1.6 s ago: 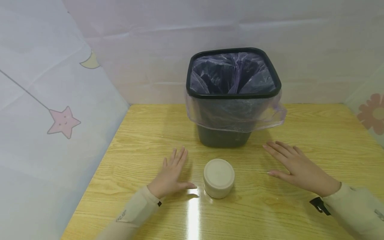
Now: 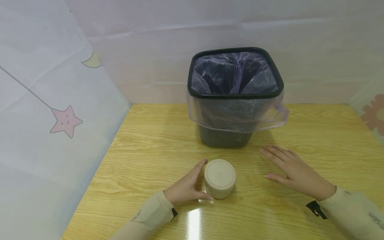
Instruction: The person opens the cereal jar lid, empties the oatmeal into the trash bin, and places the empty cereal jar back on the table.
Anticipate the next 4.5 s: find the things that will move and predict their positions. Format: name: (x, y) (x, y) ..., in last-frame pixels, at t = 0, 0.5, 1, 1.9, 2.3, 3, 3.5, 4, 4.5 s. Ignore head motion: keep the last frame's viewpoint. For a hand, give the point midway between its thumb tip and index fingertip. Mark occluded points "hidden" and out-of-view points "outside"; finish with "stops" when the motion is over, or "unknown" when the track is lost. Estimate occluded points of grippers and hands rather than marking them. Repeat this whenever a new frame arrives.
left hand: (213, 179) (216, 179) (218, 178) stops
right hand: (266, 164) (260, 165) (254, 169) (242, 172) (237, 174) (228, 176) (214, 179) (209, 175) (208, 175)

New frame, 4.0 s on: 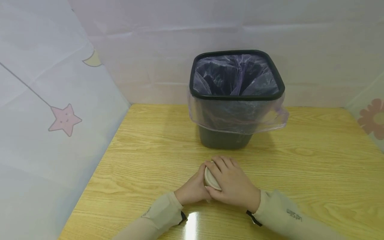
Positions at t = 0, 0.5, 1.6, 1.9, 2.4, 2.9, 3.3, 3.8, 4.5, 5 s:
left hand: (219, 180) (220, 179) (221, 173) (221, 173) (218, 172) (223, 172) (226, 174) stops
right hand: (210, 176) (208, 176) (208, 169) (208, 168) (208, 164) (208, 168) (208, 170) stops

